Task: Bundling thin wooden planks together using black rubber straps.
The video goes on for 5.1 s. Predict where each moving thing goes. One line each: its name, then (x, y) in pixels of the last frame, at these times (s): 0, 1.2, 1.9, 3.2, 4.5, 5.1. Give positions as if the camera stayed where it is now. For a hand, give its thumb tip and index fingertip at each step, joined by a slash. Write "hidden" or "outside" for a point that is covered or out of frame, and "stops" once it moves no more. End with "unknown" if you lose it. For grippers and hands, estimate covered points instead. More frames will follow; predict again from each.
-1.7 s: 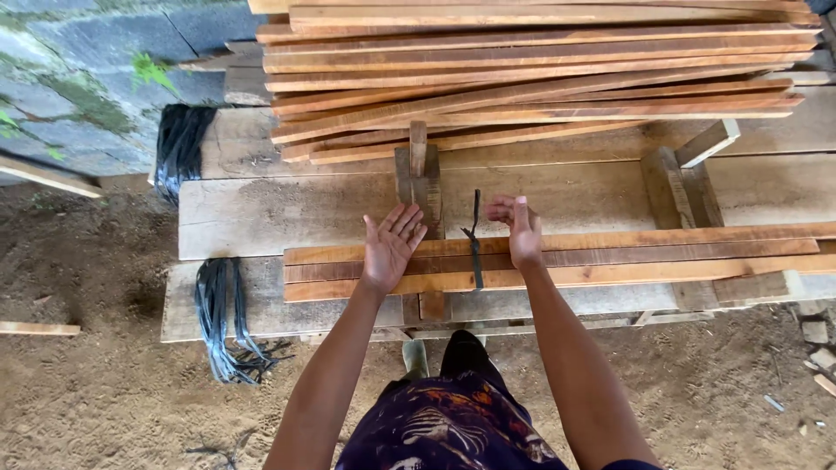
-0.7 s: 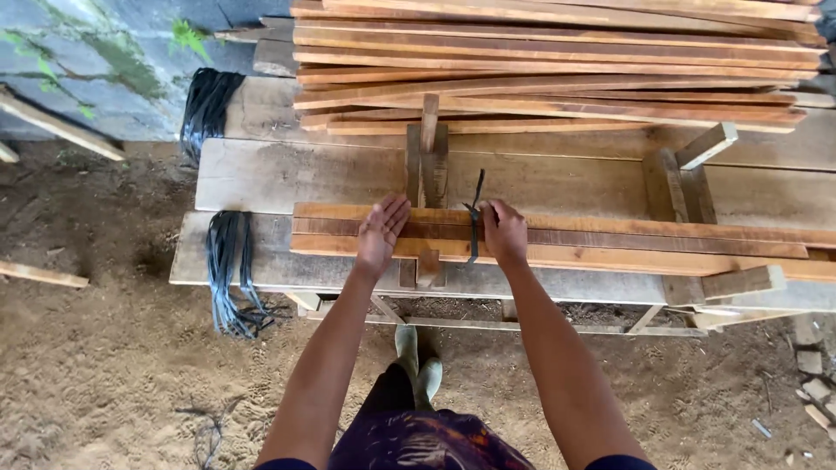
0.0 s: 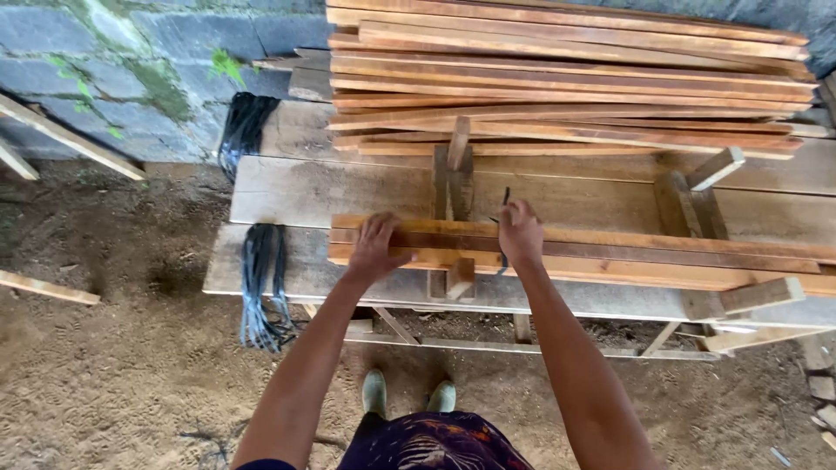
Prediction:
bundle of thin wooden planks: (588, 257) (560, 241) (550, 245) (601, 255) stops
black rubber strap: hidden hidden (286, 246) (398, 242) (648, 231) (658, 199)
left hand: (418, 261)/(402, 220) (379, 261)/(377, 209) (301, 246)/(287, 247) (373, 225)/(379, 237) (610, 220)/(613, 226) (621, 203)/(611, 201)
right hand: (503, 210)/(508, 202) (370, 225)/(399, 206) (386, 223)/(404, 208) (395, 248)/(392, 241) (661, 236)/(654, 229) (683, 212)/(678, 209)

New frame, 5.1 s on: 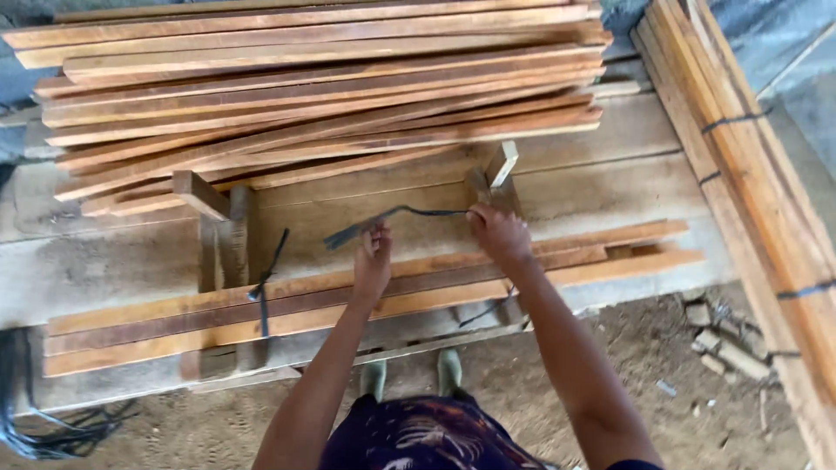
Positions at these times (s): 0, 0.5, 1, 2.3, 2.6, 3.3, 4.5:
bundle of thin wooden planks: (372, 295) (398, 291) (401, 288) (415, 288) stops
black rubber strap: (438, 213) (467, 219) (462, 234) (488, 273) (499, 272) (504, 288) (519, 282)
left hand: (388, 233)/(387, 228) (463, 303)/(441, 252) (456, 302)/(433, 256) (479, 303)/(470, 298) (474, 308)/(475, 295) (501, 322)/(505, 311) (517, 291)/(527, 280)
right hand: (469, 219)/(470, 213) (471, 222)/(475, 225) (469, 237)/(473, 242) (467, 242)/(473, 239) (467, 237)/(467, 234) (510, 295)/(500, 290) (513, 258)/(492, 255)

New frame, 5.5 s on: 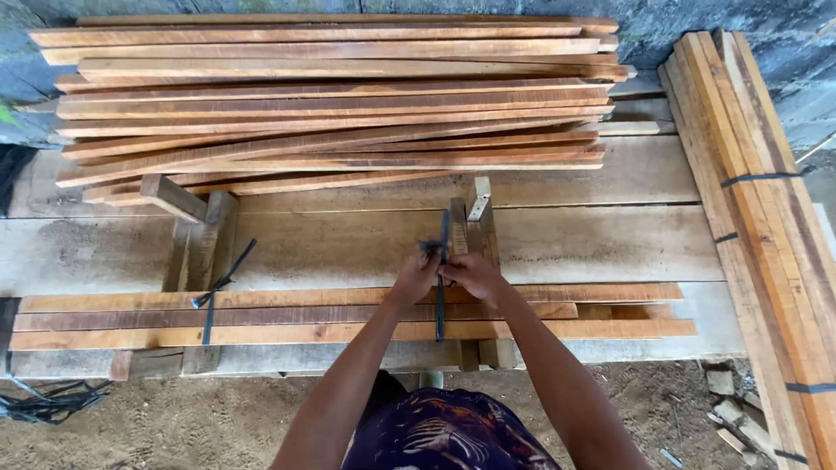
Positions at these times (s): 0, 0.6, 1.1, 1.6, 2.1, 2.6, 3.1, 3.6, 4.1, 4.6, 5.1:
left hand: (444, 239)/(451, 254) (448, 277)/(432, 279) (447, 274)/(438, 287) (445, 270)/(436, 289) (443, 269)/(450, 283) (448, 276)/(444, 294) (444, 272)/(439, 292) (443, 265)/(446, 269) (438, 263)/(439, 265) (415, 280)/(407, 287) (424, 269)/(428, 281)
right hand: (441, 267)/(439, 277) (447, 266)/(444, 274) (462, 251)/(462, 252) (448, 269)/(438, 268) (449, 263)/(452, 273) (449, 265)/(446, 271) (447, 264)/(450, 269) (447, 265)/(450, 269) (452, 262)/(450, 258) (461, 265)/(464, 262) (443, 247)/(446, 246)

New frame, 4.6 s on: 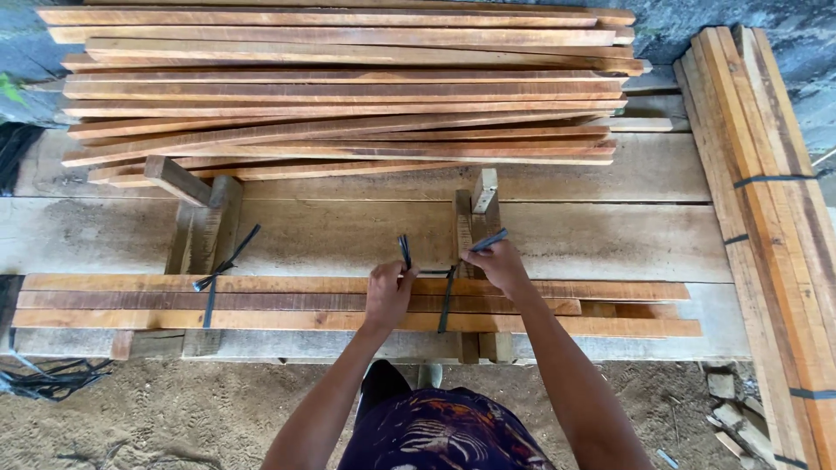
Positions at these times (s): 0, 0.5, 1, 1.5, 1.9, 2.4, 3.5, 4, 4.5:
left hand: (418, 269)/(409, 276) (427, 258)/(431, 270) (435, 262)/(437, 263) (432, 234)/(444, 251) (431, 252)/(436, 272) (437, 270)/(440, 293) (442, 286)/(449, 270) (436, 253)/(448, 260) (442, 252)/(449, 278)
right hand: (464, 255)/(468, 253) (447, 237)/(450, 236) (453, 228)/(455, 236) (452, 211)/(444, 220) (454, 202)/(449, 218) (432, 215)/(435, 233) (441, 243)/(443, 252) (455, 232)/(451, 241) (454, 216)/(448, 226)

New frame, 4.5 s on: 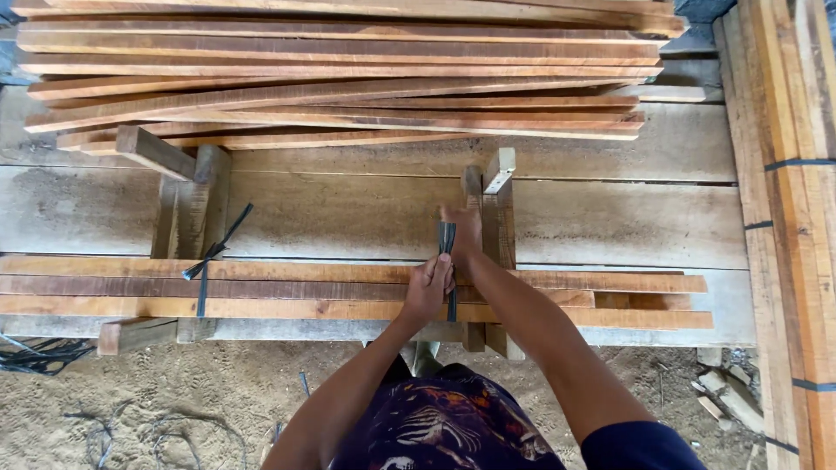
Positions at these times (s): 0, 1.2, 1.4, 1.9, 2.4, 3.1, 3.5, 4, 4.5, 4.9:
left hand: (443, 252)/(450, 280) (435, 266)/(428, 291) (443, 272)/(437, 297) (448, 272)/(448, 297) (441, 256)/(443, 283) (443, 272)/(442, 298) (440, 274)/(441, 300) (448, 242)/(446, 262) (438, 237)/(434, 247) (410, 262)/(410, 264)
right hand: (455, 204)/(448, 214) (458, 206)/(463, 225) (459, 211)/(467, 225) (426, 247)/(433, 248) (424, 227)/(434, 235) (418, 234)/(429, 248) (420, 218)/(429, 240) (479, 237)/(479, 244) (451, 293)/(448, 287) (445, 288)/(440, 284)

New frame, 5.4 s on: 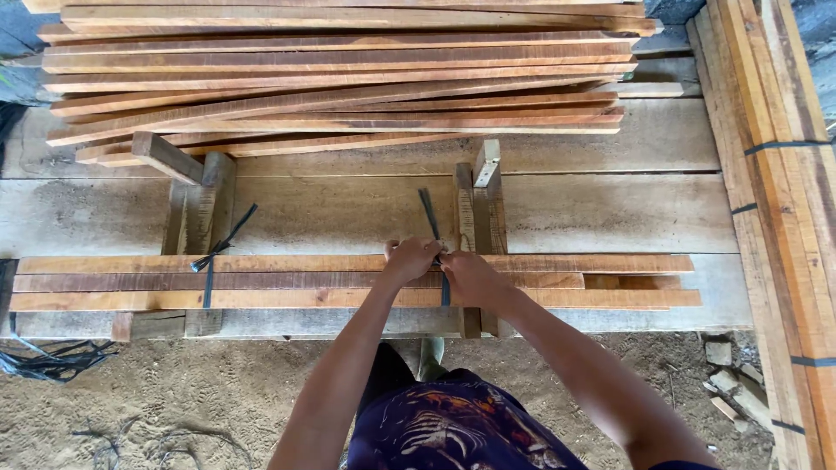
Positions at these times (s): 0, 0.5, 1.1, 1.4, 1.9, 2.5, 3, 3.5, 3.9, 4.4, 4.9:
left hand: (438, 247)/(438, 257) (445, 236)/(440, 249) (436, 261)/(434, 244) (441, 253)/(437, 253) (437, 242)/(433, 259) (450, 255)/(448, 248) (452, 260)/(445, 256) (448, 256)/(447, 255) (449, 259)/(447, 255) (446, 266)/(444, 254) (443, 259)/(429, 265)
right hand: (442, 263)/(442, 264) (441, 264)/(452, 280) (448, 270)/(441, 268) (450, 269)/(442, 265) (450, 273)/(442, 262) (456, 244)/(450, 256) (422, 215)/(424, 235) (451, 267)/(444, 252) (454, 260)/(448, 252) (453, 263)/(449, 255) (449, 264)/(450, 262)

